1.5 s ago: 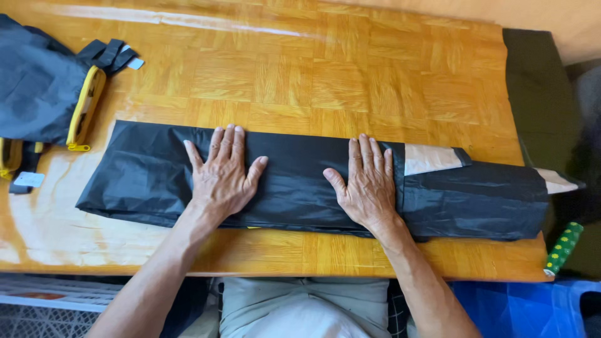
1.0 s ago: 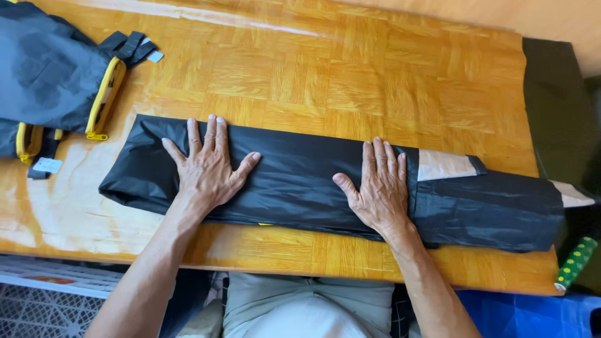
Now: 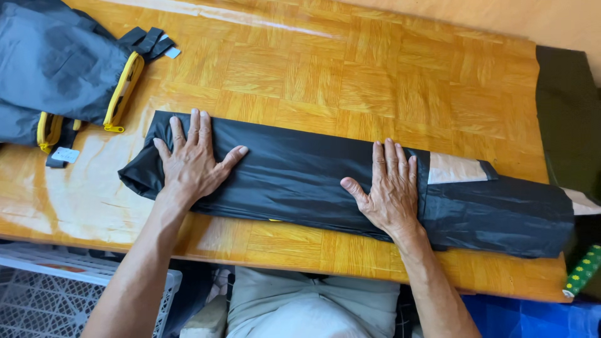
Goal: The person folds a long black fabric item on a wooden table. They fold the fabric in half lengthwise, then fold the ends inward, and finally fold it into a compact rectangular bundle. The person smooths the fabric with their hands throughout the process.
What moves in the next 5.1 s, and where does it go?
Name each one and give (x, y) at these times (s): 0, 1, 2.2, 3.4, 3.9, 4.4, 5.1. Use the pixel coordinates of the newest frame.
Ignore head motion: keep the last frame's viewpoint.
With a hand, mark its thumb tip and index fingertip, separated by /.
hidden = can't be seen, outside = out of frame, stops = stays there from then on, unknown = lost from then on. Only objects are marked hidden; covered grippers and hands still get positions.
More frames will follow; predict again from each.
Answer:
left hand: (246, 147)/(205, 115) (240, 165)/(183, 113) (221, 159)/(174, 111) (220, 174)/(169, 112) (210, 159)/(166, 108) (287, 182)/(262, 131) (236, 136)/(186, 111)
right hand: (342, 181)/(377, 143) (343, 182)/(376, 144) (333, 202)/(369, 144) (341, 215)/(371, 148) (349, 216)/(377, 150) stops

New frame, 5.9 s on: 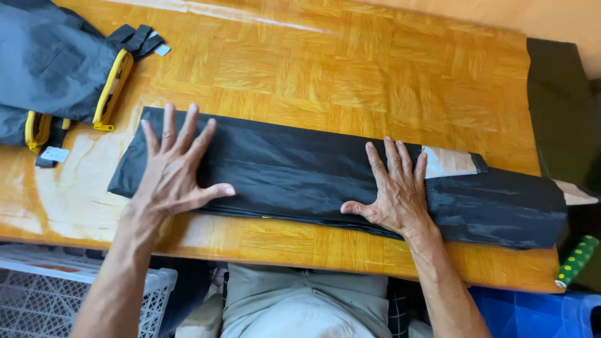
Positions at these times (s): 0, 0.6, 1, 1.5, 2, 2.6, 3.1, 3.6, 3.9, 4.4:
long black fabric item with reflective strips: (331, 180) (326, 180) (326, 179) (330, 178) (324, 177) (321, 178) (320, 178) (317, 178) (325, 177) (320, 178)
left hand: (236, 193)/(213, 122) (274, 188)/(247, 128) (262, 192)/(246, 129) (259, 191)/(247, 127) (275, 200)/(248, 127) (275, 201)/(248, 126) (274, 207)/(249, 127) (275, 206)/(249, 126) (272, 207)/(248, 128) (266, 166)/(238, 124)
right hand: (341, 209)/(369, 143) (339, 199)/(374, 140) (217, 184)/(229, 124) (246, 187)/(275, 130) (314, 177)/(354, 131) (263, 199)/(299, 126) (316, 213)/(341, 159) (313, 192)/(344, 133) (237, 177)/(265, 124) (332, 171)/(372, 134)

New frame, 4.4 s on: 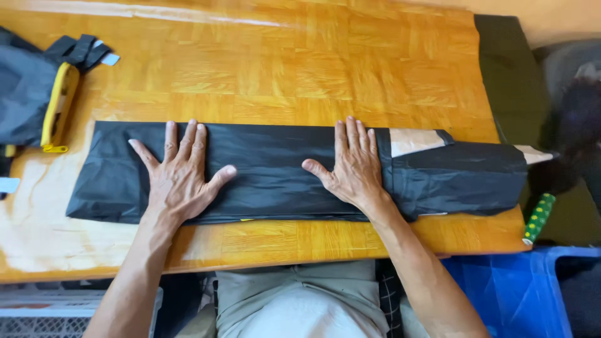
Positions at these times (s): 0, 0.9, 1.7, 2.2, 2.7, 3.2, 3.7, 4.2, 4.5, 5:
long black fabric item with reflective strips: (293, 173) (301, 173) (312, 173) (301, 175) (312, 177) (310, 174) (316, 169) (306, 169) (303, 169) (286, 168)
left hand: (236, 168)/(202, 127) (200, 210)/(161, 135) (320, 206)/(312, 146) (323, 204)/(312, 148) (403, 182)/(423, 148) (407, 192)/(413, 156) (413, 191)/(443, 158) (420, 203)/(445, 159) (415, 204)/(445, 154) (414, 202)/(444, 154)
right hand: (304, 165)/(339, 123) (307, 213)/(316, 133) (324, 209)/(345, 131) (371, 193)/(402, 133) (381, 193)/(424, 130) (391, 210)/(436, 132) (494, 196)/(553, 186) (518, 192)/(513, 194) (471, 170)/(486, 170) (456, 183)/(472, 162)

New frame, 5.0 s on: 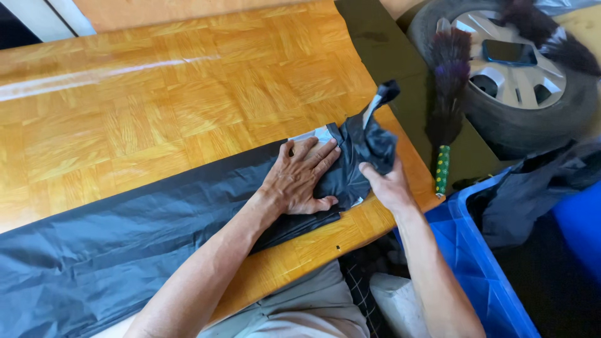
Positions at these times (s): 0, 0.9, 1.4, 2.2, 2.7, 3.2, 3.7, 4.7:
long black fabric item with reflective strips: (193, 218) (176, 228) (175, 229) (175, 228) (181, 225) (183, 224) (180, 226) (180, 230)
left hand: (330, 203)/(339, 148) (325, 168)/(318, 131) (308, 145)/(314, 137) (297, 143)/(307, 130) (305, 154)/(302, 126) (309, 152)/(316, 145) (308, 153)/(316, 142) (305, 167)/(310, 148)
right hand: (362, 168)/(369, 145) (352, 195)/(322, 164) (360, 192)/(339, 154) (305, 169)/(312, 141) (338, 125)/(330, 125) (330, 126)/(331, 130) (306, 159)/(312, 131) (294, 195)/(305, 136)

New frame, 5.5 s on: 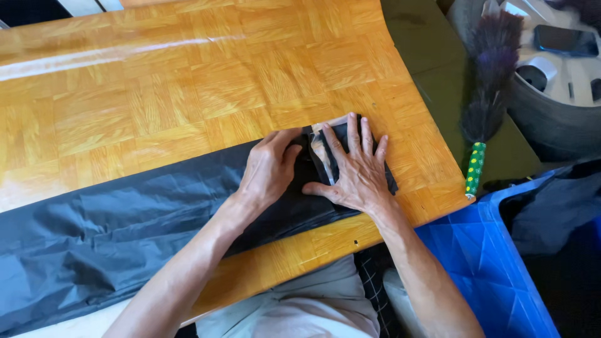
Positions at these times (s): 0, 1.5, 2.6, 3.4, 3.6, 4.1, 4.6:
long black fabric item with reflective strips: (197, 214) (198, 213) (197, 214) (193, 214) (194, 213) (185, 216) (186, 213)
left hand: (298, 147)/(302, 128) (310, 146)/(310, 134) (313, 183)/(319, 154) (324, 210)/(323, 169) (324, 208)/(324, 168) (323, 210)/(323, 168) (318, 206)/(317, 164)
right hand: (303, 194)/(325, 124) (303, 194)/(326, 126) (306, 192)/(324, 127) (346, 166)/(371, 129) (366, 168)/(395, 142) (330, 156)/(335, 127) (355, 166)/(393, 135)

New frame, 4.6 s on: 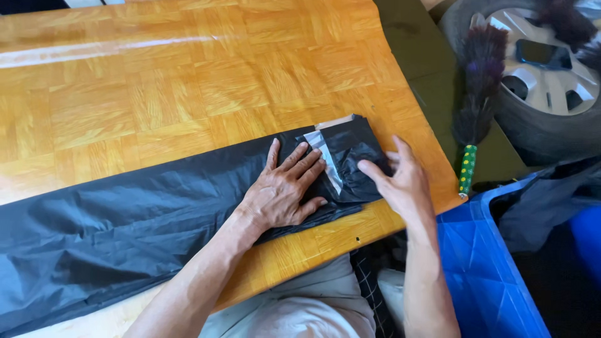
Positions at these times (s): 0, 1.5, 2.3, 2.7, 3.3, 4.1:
long black fabric item with reflective strips: (193, 208) (159, 218) (142, 229) (140, 229) (132, 232) (180, 205)
left hand: (325, 203)/(324, 162) (307, 197)/(303, 166) (264, 150)/(260, 142) (250, 144)/(251, 140) (248, 146)/(228, 125) (278, 203)/(269, 156)
right hand: (360, 164)/(395, 136) (313, 189)/(322, 177) (320, 174)/(327, 143) (253, 176)/(274, 137) (251, 184)/(269, 142) (281, 178)/(290, 134)

